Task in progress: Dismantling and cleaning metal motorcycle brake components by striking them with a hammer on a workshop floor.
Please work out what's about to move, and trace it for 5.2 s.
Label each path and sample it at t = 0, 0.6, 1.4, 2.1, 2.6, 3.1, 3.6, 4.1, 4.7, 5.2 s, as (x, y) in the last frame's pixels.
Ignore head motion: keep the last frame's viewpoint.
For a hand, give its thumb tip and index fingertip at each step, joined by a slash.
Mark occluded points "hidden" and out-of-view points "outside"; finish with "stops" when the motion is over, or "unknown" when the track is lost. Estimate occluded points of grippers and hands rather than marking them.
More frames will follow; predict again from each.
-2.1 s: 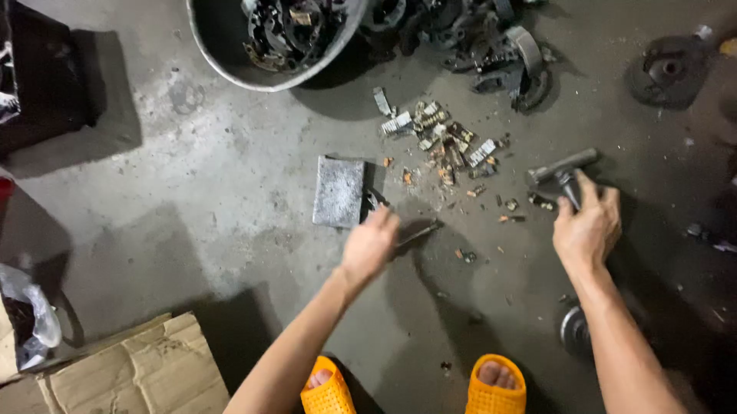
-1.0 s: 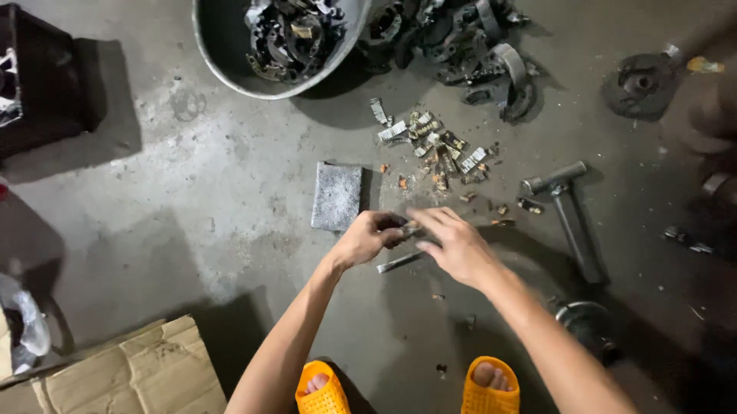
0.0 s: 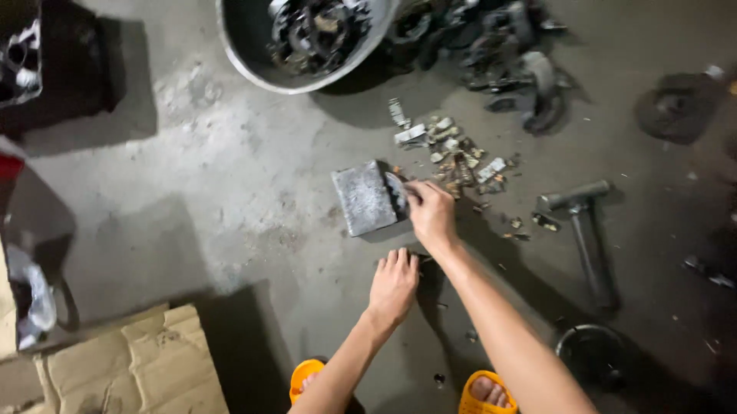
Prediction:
T-shaped metal hammer: (584, 224) (597, 223) (547, 205) (558, 185) (539, 195) (569, 220) (587, 224) (591, 225) (593, 220) (597, 217)
steel chisel: (421, 260) (424, 165) (451, 171) (439, 180) (430, 185) (445, 237) (451, 267) stops
curved brake shoe: (397, 192) (472, 172) (472, 172) (472, 172) (472, 172) (472, 172) (400, 193) (410, 193) (492, 179) (501, 214)
left hand: (410, 271)/(412, 259) (428, 180)/(434, 153) (445, 180)/(452, 176) (432, 182)/(442, 183) (422, 191)/(437, 189) (433, 233)/(433, 227) (392, 194)/(383, 199) (415, 203)/(405, 193) (453, 177)/(455, 164) (459, 188)/(466, 173)
right hand: (408, 196)/(403, 189) (572, 225)/(614, 201) (531, 194)/(526, 208) (541, 184)/(536, 199) (519, 189)/(516, 207) (557, 230)/(579, 205) (579, 229)/(599, 210) (584, 232)/(603, 221) (586, 228)/(611, 215) (588, 228)/(612, 215)

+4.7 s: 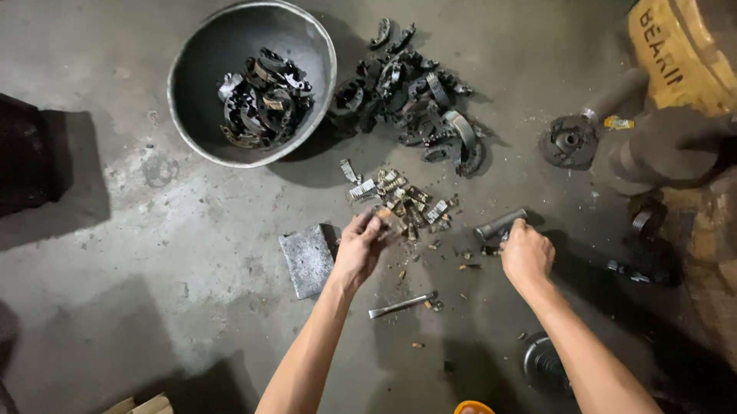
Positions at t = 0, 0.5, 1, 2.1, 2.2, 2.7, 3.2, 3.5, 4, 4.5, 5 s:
T-shaped metal hammer: (509, 236) (512, 233) (508, 237) (506, 234) (507, 235) (503, 238) (508, 239) (514, 244) (401, 263) (398, 244) (424, 247)
gray metal block: (307, 261) (307, 261) (307, 261) (347, 238) stops
curved brake shoe: (381, 222) (387, 236) (357, 261) hidden hidden hidden hidden hidden hidden hidden hidden
curved brake shoe: (442, 151) (442, 151) (442, 151) (442, 151) (442, 151) (432, 143) (350, 233) (346, 252) (329, 253) (328, 247) (333, 247)
left hand: (379, 221)/(378, 209) (382, 230)/(387, 215) (383, 253)/(378, 245) (365, 274)/(319, 223) (379, 266)/(327, 219) (428, 167)/(416, 158) (349, 249)/(347, 234) (366, 262)/(343, 250) (356, 265)/(345, 254) (363, 259)/(349, 265) (364, 262)/(350, 265)
right hand: (505, 244)/(522, 228) (508, 244)/(523, 229) (506, 247)/(521, 231) (504, 244)/(517, 234) (504, 244)/(517, 234) (500, 247)/(515, 237) (504, 251)/(523, 240) (506, 266)/(520, 260) (401, 294)/(402, 258) (386, 260)/(399, 255) (394, 242)/(393, 245)

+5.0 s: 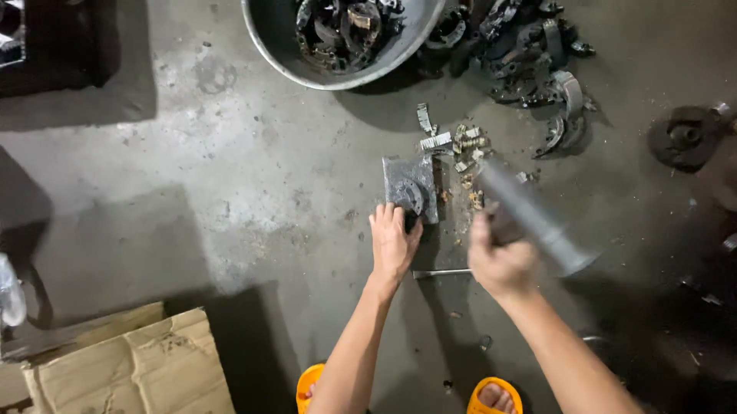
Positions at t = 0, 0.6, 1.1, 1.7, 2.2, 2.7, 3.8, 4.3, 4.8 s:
T-shaped metal hammer: (518, 224) (445, 191) (470, 210) (478, 221) (460, 199) (557, 249) (477, 259) (434, 200) (440, 203)
curved brake shoe: (412, 201) (411, 202) (412, 202) (408, 213) (396, 212) (404, 215) (383, 199) (393, 202) (392, 205)
left hand: (422, 224)/(406, 223) (418, 226)/(403, 223) (416, 225)/(404, 223) (405, 224)/(399, 210) (403, 218)/(389, 220) (397, 221)/(390, 212) (389, 208)/(377, 198) (402, 227)/(394, 221) (403, 225)/(393, 223)
right hand: (485, 212)/(479, 214) (444, 214)/(449, 208) (458, 236)/(473, 238) (468, 251)/(479, 243) (449, 228)/(467, 211) (550, 269)/(559, 259) (475, 289)/(476, 275) (428, 215)/(436, 195) (437, 225)/(441, 202)

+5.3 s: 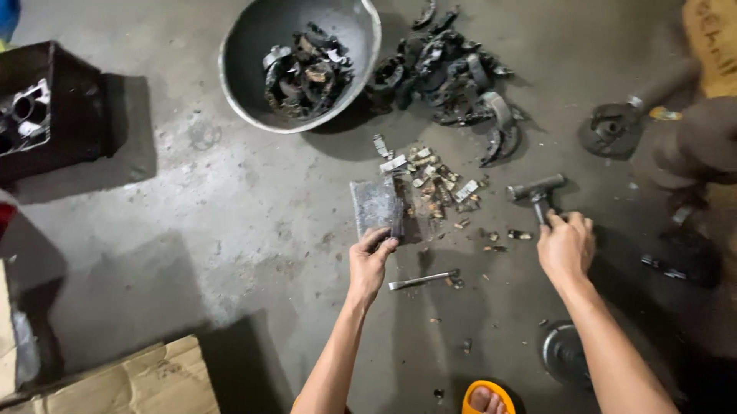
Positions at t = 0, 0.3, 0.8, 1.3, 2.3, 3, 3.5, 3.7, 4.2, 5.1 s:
T-shaped metal hammer: (541, 208) (536, 207) (534, 207) (535, 210) (539, 212) (539, 212) (543, 217) (548, 230) (566, 214) (505, 214)
steel chisel: (423, 279) (423, 279) (423, 279) (433, 282) (335, 261) (386, 177) (450, 181) (453, 183) (457, 196) (431, 206)
curved brake shoe: (395, 221) (411, 229) (403, 204) (405, 213) (404, 213) (417, 200) hidden hidden hidden hidden
left hand: (396, 241)/(393, 231) (419, 256)/(410, 251) (408, 225)/(399, 222) (423, 287)/(419, 278) (318, 269)/(318, 263) (395, 199)/(394, 183) (442, 198)/(457, 185) (447, 200)/(463, 189) (449, 201)/(461, 202) (422, 215)/(431, 213)
right hand: (542, 231)/(548, 217) (535, 224)/(548, 218) (535, 227)/(542, 217) (535, 228)/(542, 225) (410, 224)/(412, 220) (430, 202)/(430, 196) (538, 236)/(555, 217) (527, 237)/(541, 230) (543, 231)/(561, 203) (488, 232)/(494, 203)

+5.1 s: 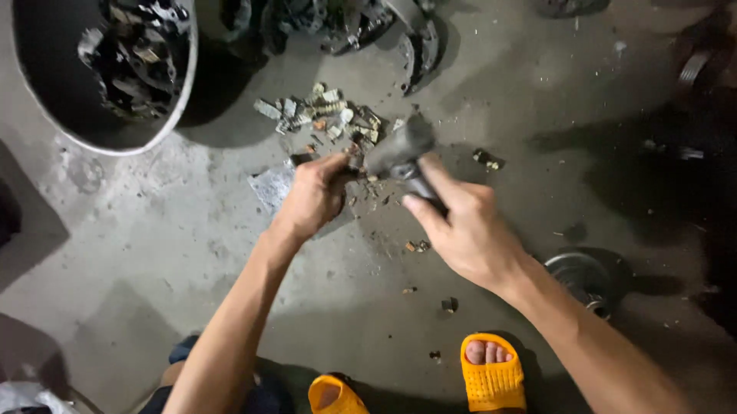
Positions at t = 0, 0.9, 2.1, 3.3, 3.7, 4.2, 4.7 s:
T-shaped metal hammer: (415, 178) (539, 126) (539, 126) (539, 126) (539, 126) (543, 109) (537, 108)
steel chisel: (349, 169) (378, 245) (379, 252) (298, 246) (376, 248) stops
curved brake shoe: hidden (350, 194) (334, 183) (389, 176) hidden hidden hidden
curved brake shoe: (411, 63) (411, 63) (411, 63) (411, 63) (411, 63) (411, 63) (414, 45)
left hand: (345, 180)/(354, 175) (346, 213)/(340, 194) (367, 273)/(373, 247) (320, 240)/(315, 239) (363, 262)/(355, 255) (388, 111)/(374, 109) (422, 89)/(421, 81)
right hand: (408, 201)/(406, 157) (427, 220)/(426, 196) (342, 195)/(334, 184) (373, 174)/(387, 178) (368, 137)/(369, 102) (541, 144)/(551, 144) (541, 144)/(549, 147)

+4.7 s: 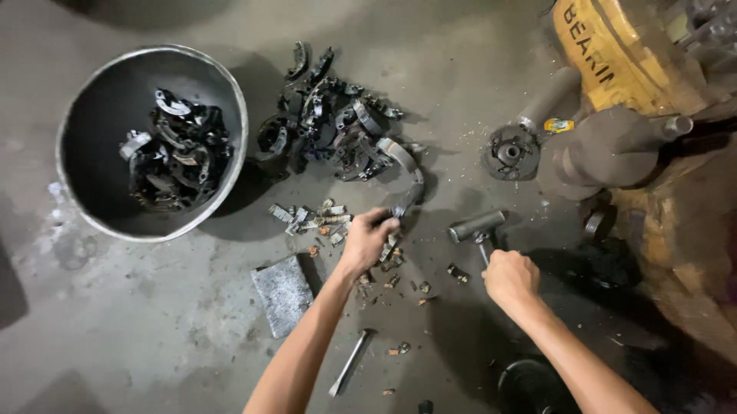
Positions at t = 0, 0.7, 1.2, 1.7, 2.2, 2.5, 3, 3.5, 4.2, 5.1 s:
T-shaped metal hammer: (485, 244) (489, 243) (486, 243) (486, 244) (475, 296) (433, 308) (423, 296) (403, 293) (415, 314) (418, 310)
steel chisel: (350, 362) (350, 362) (350, 362) (353, 323) (341, 255) (346, 264) (357, 272) (351, 277) (349, 280) (359, 281)
curved brake shoe: (398, 207) (315, 281) (309, 284) stops
left hand: (399, 226)/(397, 218) (312, 264)/(317, 261) (343, 303)/(349, 293) (349, 301)/(354, 300) (349, 270)/(350, 264) (341, 275)/(347, 273) (346, 277)/(362, 276) (339, 284)/(357, 278) (337, 286)/(351, 283) (346, 290)/(362, 280)
right hand: (490, 273)/(496, 274) (502, 266)/(501, 271) (500, 265)/(500, 272) (486, 269)/(508, 275) (444, 307)/(450, 304) (428, 326)/(426, 308) (412, 312)/(426, 280) (401, 309)/(404, 274) (412, 332)/(420, 297) (409, 320)/(416, 299)

